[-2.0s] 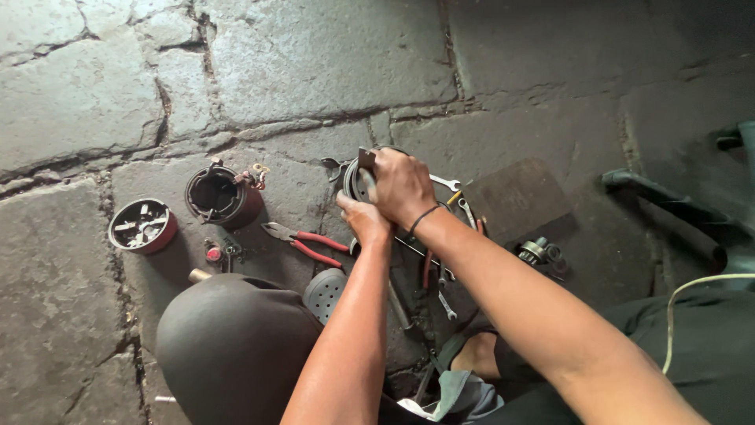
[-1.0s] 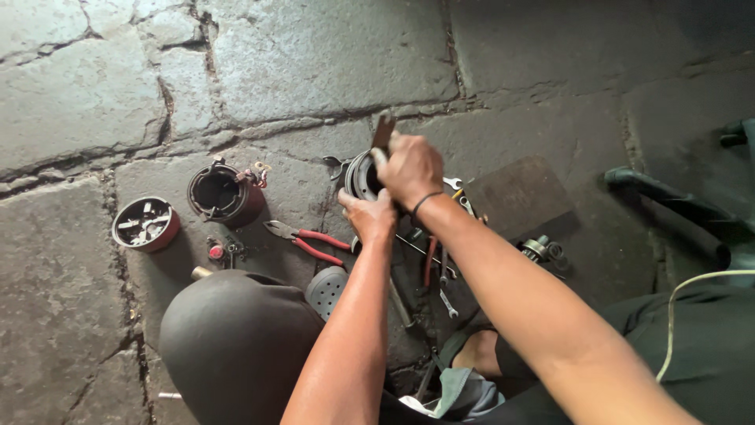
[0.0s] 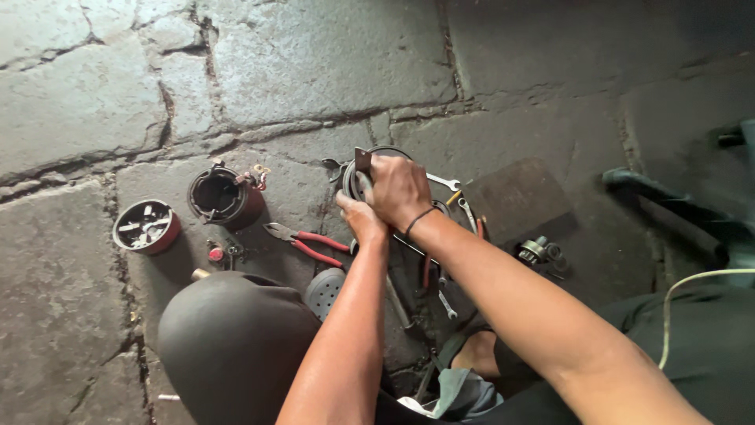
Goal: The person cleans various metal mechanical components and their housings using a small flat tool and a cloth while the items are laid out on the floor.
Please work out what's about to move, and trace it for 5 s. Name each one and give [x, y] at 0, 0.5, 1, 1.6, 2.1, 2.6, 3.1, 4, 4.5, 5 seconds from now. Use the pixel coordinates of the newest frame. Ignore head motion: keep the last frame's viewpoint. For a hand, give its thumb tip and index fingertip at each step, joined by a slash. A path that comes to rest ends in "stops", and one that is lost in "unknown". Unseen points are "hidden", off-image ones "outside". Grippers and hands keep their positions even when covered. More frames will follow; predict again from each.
flat yellowish scraper blade: [362, 162] [429, 135] [411, 129] [390, 132] [383, 136] [379, 131] [382, 137] [412, 137] [406, 135] [396, 140]
left hand: [368, 179]/[340, 188] [381, 191]/[335, 190] stops
right hand: [361, 175]/[371, 169] [417, 133]/[419, 155] [395, 135]/[409, 139] [377, 139]/[391, 139] [372, 151]/[380, 151] [368, 149]/[377, 140] [368, 150]/[379, 150] [393, 142]/[401, 156] [385, 140]/[394, 142] [377, 150]/[393, 158]

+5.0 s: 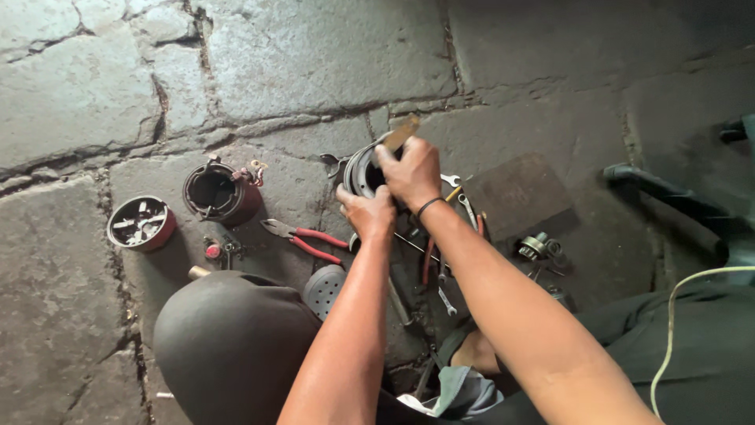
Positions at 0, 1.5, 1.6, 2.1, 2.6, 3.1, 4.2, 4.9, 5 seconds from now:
flat yellowish scraper blade: [398, 137] [389, 132] [371, 150] [372, 153] [369, 153] [381, 174] [412, 154] [417, 138] [415, 135]
right hand: [379, 148]/[394, 156] [379, 136]/[393, 142] [369, 150]/[374, 144] [368, 159]/[375, 151] [363, 167]/[372, 160] [391, 184]/[378, 150] [403, 153]/[404, 146] [397, 136]/[402, 130] [398, 128]/[413, 147]

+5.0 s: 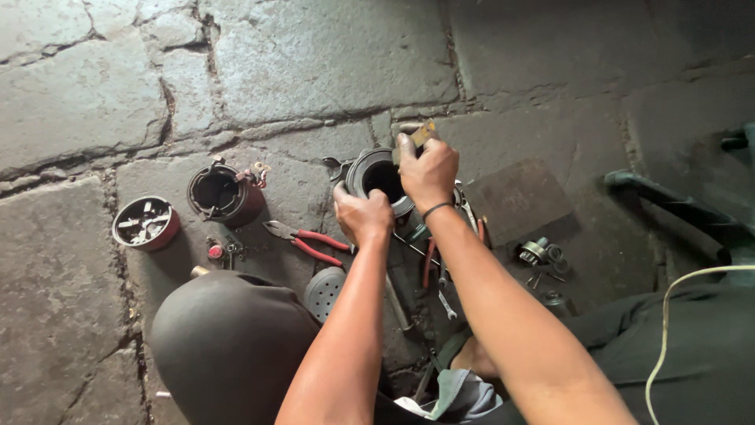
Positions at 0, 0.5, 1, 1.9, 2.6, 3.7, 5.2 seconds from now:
flat yellowish scraper blade: [416, 139] [404, 136] [400, 135] [379, 148] [411, 147] [392, 135] [380, 149]
right hand: [400, 132]/[415, 151] [386, 130]/[397, 146] [384, 129]/[387, 132] [366, 149]/[376, 150] [404, 140]/[404, 138] [382, 140]/[392, 145] [369, 158]/[387, 166]

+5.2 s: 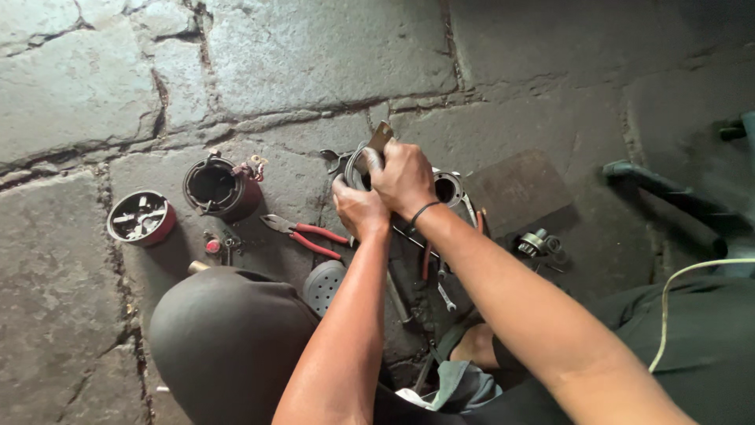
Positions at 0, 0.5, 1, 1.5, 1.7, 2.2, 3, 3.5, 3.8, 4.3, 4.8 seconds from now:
flat yellowish scraper blade: [377, 142] [383, 135] [397, 123] [385, 133] [391, 130] [386, 144] hidden hidden hidden hidden hidden
small dark cloth scrap: hidden hidden hidden hidden hidden hidden hidden hidden hidden [489, 191] [404, 123]
left hand: [369, 171]/[339, 175] [374, 182]/[336, 176] [372, 183]/[338, 177] [372, 183]/[337, 178] [372, 183]/[336, 178] [375, 184]/[339, 177] [370, 182]/[335, 175] [369, 178]/[334, 174] [368, 178]/[334, 170] [363, 176]/[326, 169] [358, 170]/[321, 159]
right hand: [367, 151]/[385, 159] [369, 145]/[390, 157] [382, 131]/[398, 138] [372, 139]/[396, 151] [377, 134]/[393, 145] [376, 152]/[387, 152] [429, 269]/[439, 264] [419, 281]/[430, 277] [416, 282]/[436, 269] [479, 193]/[485, 188] [405, 127]/[404, 117]

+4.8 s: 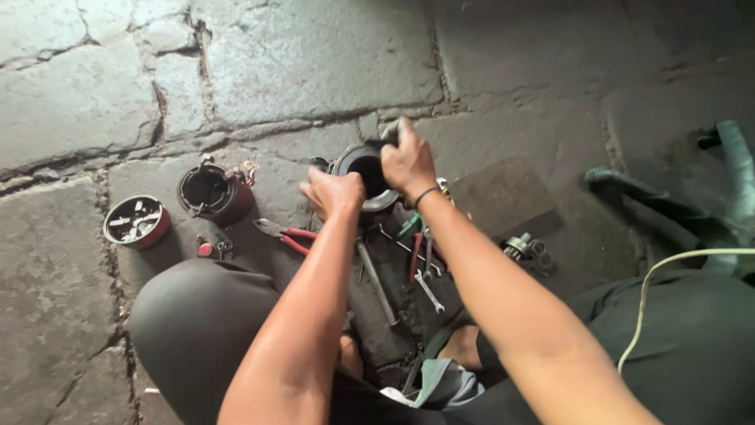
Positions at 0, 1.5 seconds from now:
left hand: [348, 179]/[314, 169] [366, 179]/[336, 164]
right hand: [391, 138]/[391, 129] [365, 160]/[366, 152]

